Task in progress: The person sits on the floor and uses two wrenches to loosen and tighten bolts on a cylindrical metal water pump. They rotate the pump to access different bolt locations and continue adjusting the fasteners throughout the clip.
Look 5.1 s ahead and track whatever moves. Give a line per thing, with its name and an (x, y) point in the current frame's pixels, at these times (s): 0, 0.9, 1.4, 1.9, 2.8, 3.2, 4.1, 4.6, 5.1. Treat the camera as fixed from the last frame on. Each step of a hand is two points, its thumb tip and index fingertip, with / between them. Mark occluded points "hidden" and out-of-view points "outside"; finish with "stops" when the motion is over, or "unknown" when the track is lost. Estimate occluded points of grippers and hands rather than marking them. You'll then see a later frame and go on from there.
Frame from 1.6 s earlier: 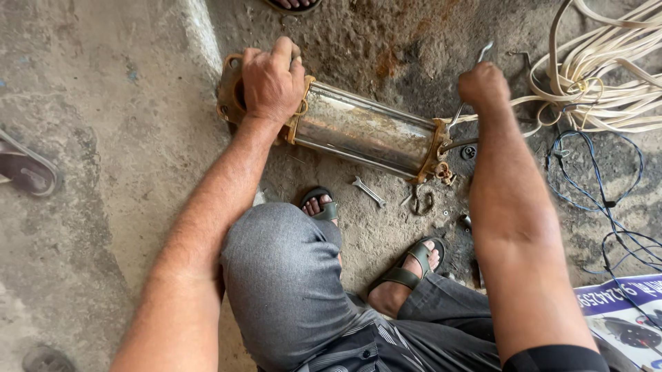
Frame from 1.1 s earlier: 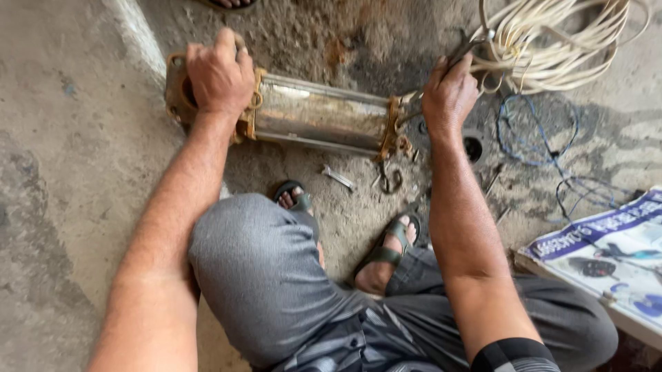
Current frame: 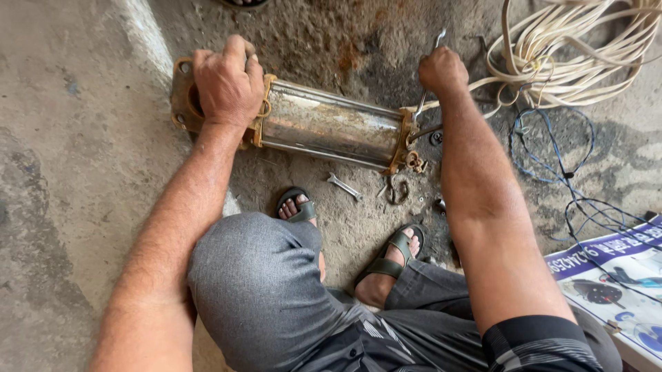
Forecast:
long offset ring wrench: (429, 72) (459, 121) (470, 95) (468, 108) (432, 72) (475, 80) (466, 97) (460, 110) (461, 94)
right hand: (424, 51)/(440, 61) (459, 115)/(454, 118) (473, 51)/(480, 65) (469, 95)/(462, 99) (433, 54)/(443, 48) (493, 44)/(495, 44) (469, 86)/(464, 86) (456, 98)/(455, 96) (468, 74)/(463, 75)

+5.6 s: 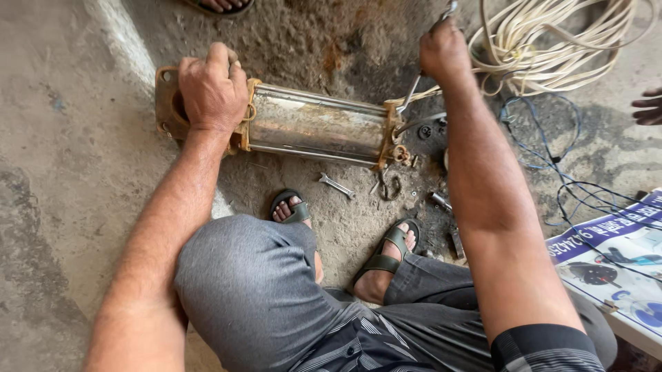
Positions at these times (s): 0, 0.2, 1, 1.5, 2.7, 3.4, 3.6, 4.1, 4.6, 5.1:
long offset ring wrench: (426, 59) (444, 41) (404, 161) (395, 159) (389, 180) (389, 186) (388, 186) (392, 189) (392, 191) (382, 187)
short steel wrench: (232, 62) (231, 59) (222, 78) (217, 92) (229, 156) (226, 148) (217, 158) (214, 150) (222, 153) (227, 155)
left hand: (236, 57)/(234, 59) (235, 49)/(233, 53) (246, 57)/(234, 48) (219, 90)/(207, 90) (230, 172)/(224, 154) (228, 161)/(221, 152) (228, 160)/(223, 155) (219, 149)/(216, 144) (225, 159)/(221, 149) (226, 175)/(221, 153)
right hand: (417, 33)/(423, 25) (440, 10)/(458, 5) (422, 168)/(421, 167) (412, 176)/(409, 169) (382, 203)/(376, 196) (382, 209)/(377, 209) (382, 209)/(378, 211) (385, 211)/(382, 213) (384, 212)/(386, 207) (376, 206)/(385, 193)

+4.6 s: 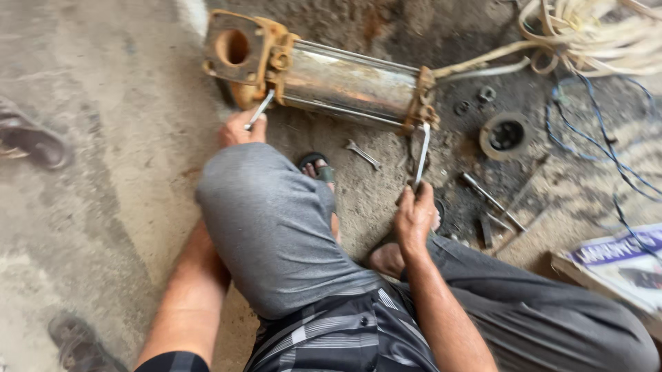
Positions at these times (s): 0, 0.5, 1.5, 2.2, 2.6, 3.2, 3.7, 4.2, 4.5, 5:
long offset ring wrench: (420, 167) (411, 165) (412, 159) (429, 168) (413, 167) (412, 173) (412, 164) (411, 164) (412, 159) (412, 155)
short steel wrench: (260, 111) (264, 115) (271, 106) stops
left hand: (261, 116)/(259, 107) (261, 134)/(259, 113) (272, 113)/(269, 107) (275, 110)/(273, 106) (270, 115)/(270, 105) (273, 111)/(274, 106) stops
right hand: (409, 188)/(412, 184) (402, 183)/(413, 170) (400, 169)/(407, 163) (418, 158)/(410, 162) (403, 180)/(411, 172) (403, 176)/(402, 179) (402, 177)/(407, 172) (400, 179)/(411, 174) (399, 172)/(408, 167) (397, 160)/(408, 155)

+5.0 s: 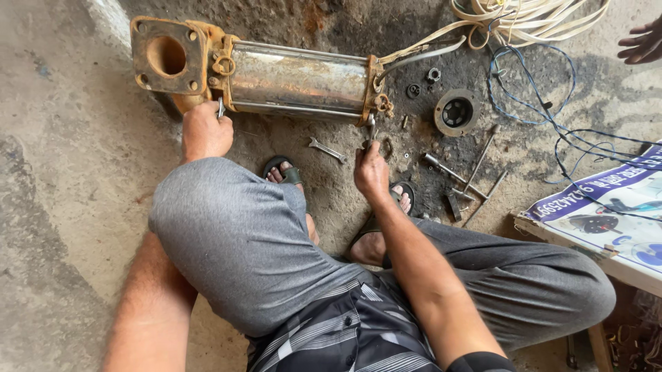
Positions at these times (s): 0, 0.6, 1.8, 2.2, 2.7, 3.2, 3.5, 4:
long offset ring wrench: (371, 142) (375, 157) (369, 147) (387, 166) (367, 151) (374, 163) (377, 164) (344, 188)
short steel wrench: (220, 111) (219, 109) (220, 109) (219, 112) (217, 112) (217, 111) (215, 115) (198, 120)
left hand: (223, 117)/(220, 112) (221, 117)/(219, 109) (223, 117)/(221, 115) (221, 118)/(218, 114) (220, 120)/(218, 112) (220, 116)/(217, 111) (217, 120)/(214, 112) (200, 131)/(192, 131)
right hand: (357, 149)/(367, 142) (370, 171)/(370, 167) (359, 154)/(367, 153) (377, 177)/(374, 173) (357, 164)/(365, 157) (362, 172)/(362, 175) (370, 175)/(364, 175) (350, 197)/(354, 194)

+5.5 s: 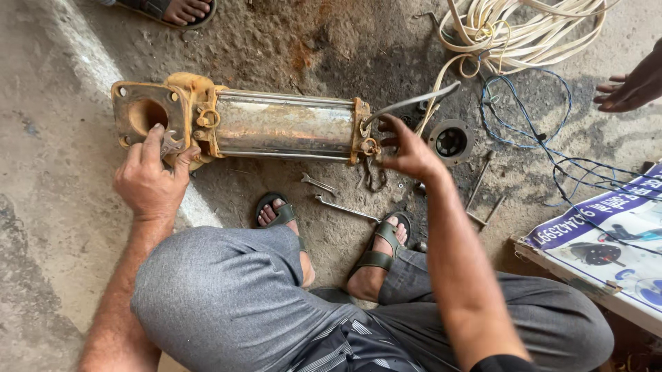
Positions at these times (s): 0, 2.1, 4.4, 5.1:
rusty cylindrical metal water pump: (248, 124) (273, 51) (267, 22) (267, 22)
long offset ring wrench: (348, 210) (348, 210) (343, 216) (332, 197)
short steel wrench: (169, 145) hidden (203, 57) (211, 58)
left hand: (200, 147)/(159, 129) outside (201, 42)/(211, 44) (208, 37)/(212, 36)
right hand: (374, 163)/(382, 118) (365, 51)/(402, 30) (339, 215)/(339, 207) (336, 203)/(340, 199)

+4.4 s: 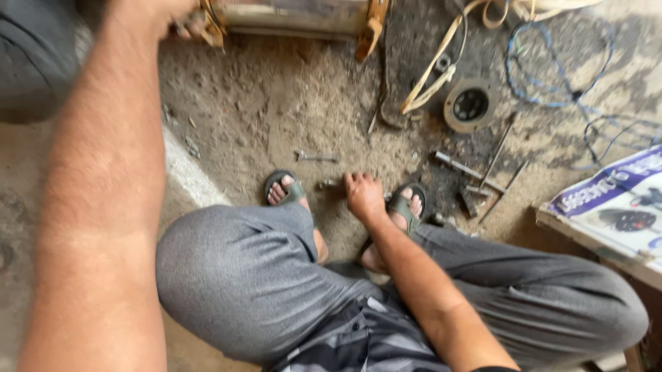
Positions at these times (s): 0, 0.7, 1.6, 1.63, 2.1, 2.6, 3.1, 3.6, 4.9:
long offset ring wrench: (354, 189) (341, 170) (412, 40) (421, 41) (436, 33) (391, 54) outside (409, 46) (403, 38)
short steel wrench: (190, 23) (199, 24) (200, 29) stops
right hand: (349, 188)/(349, 179) (345, 175)/(350, 171) (409, 44)/(408, 34) (405, 44)/(405, 35) (421, 21)/(420, 17) (386, 40)/(389, 34) outside (403, 32)/(408, 26) (399, 22)/(402, 19)

